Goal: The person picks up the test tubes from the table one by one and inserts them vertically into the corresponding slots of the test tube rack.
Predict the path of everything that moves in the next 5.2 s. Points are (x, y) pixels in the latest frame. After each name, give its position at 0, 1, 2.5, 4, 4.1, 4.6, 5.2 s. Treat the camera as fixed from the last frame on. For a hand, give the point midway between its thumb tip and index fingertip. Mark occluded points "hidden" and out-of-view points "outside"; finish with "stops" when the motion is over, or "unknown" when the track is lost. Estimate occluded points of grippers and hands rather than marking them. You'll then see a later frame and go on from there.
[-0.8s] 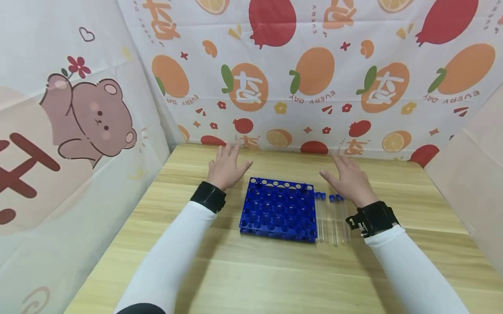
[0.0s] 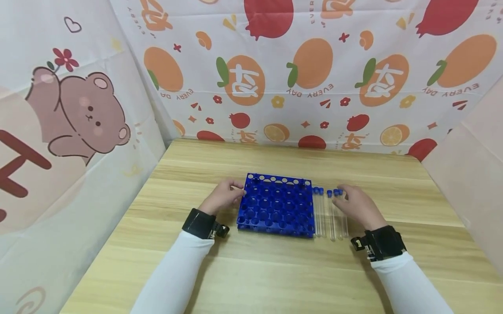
clear test tube with blue cap: (344, 214) (339, 196) (253, 158) (252, 167) stops
right hand: (323, 194) (323, 190) (236, 147) (233, 160) (234, 160) (247, 162) (308, 172)

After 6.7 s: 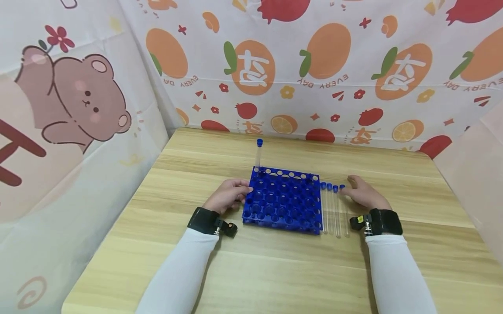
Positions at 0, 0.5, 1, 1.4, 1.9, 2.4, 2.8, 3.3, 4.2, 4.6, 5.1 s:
clear test tube with blue cap: (345, 211) (344, 211) (345, 212) (346, 211) (346, 210) (349, 209) (353, 209) (355, 208) (296, 157) (273, 154) (265, 160)
right hand: (332, 184) (331, 189) (330, 191) (331, 192) (336, 190) (339, 189) (341, 187) (346, 185) (293, 138) (264, 138) (252, 147)

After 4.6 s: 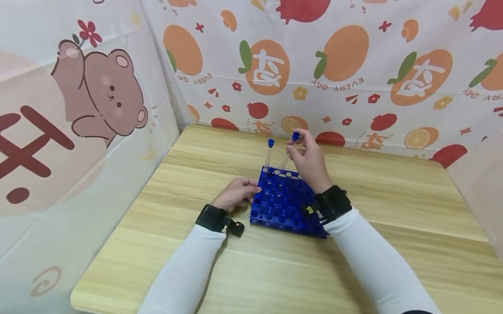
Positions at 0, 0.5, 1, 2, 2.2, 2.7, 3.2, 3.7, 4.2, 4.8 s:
clear test tube with blue cap: (287, 154) (278, 161) stops
clear test tube with blue cap: (348, 208) (348, 208) (348, 208) (348, 208) (348, 208) (348, 208) (348, 208) (348, 208) (340, 219) (344, 222)
right hand: (277, 138) (264, 147) (265, 152) (263, 161) (263, 164) (263, 164) (295, 158) (332, 180) (331, 187) (331, 194)

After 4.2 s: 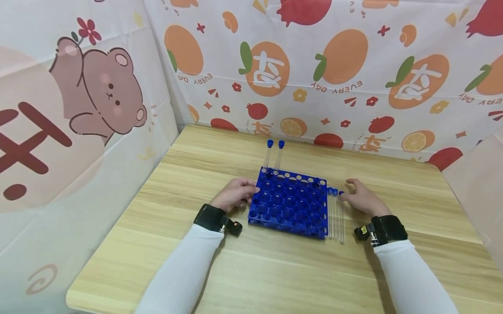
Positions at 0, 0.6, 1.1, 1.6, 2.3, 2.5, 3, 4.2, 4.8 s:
clear test tube with blue cap: (342, 218) (344, 219) (344, 220) (352, 218) (357, 217) (358, 216) (359, 215) (370, 212) (371, 211)
right hand: (330, 188) (329, 196) (328, 199) (339, 199) (346, 201) (346, 200) (348, 202) (360, 199) (362, 199)

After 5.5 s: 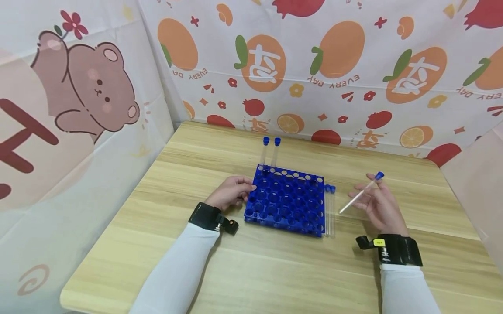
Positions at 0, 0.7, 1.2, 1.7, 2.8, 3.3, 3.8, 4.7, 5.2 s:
clear test tube with blue cap: (361, 194) (305, 154) (292, 157) (286, 164) stops
right hand: (353, 181) (298, 140) (280, 146) (271, 154) (272, 156) (273, 162) (274, 162) (331, 158) (334, 186)

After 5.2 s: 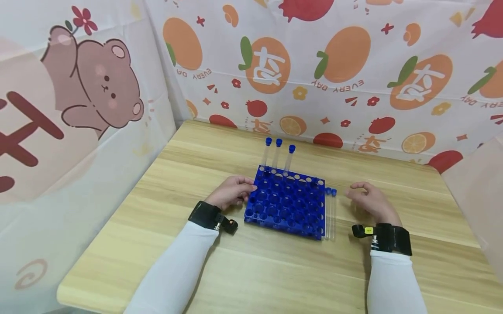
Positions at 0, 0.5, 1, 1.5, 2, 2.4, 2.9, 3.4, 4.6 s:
clear test tube with blue cap: (334, 215) (334, 215) (334, 215) (334, 215) (330, 218) (330, 219) (340, 205) (330, 176) (312, 144)
right hand: (335, 190) (330, 201) (330, 202) (327, 205) (327, 210) (328, 210) (337, 195) (334, 170) (312, 134)

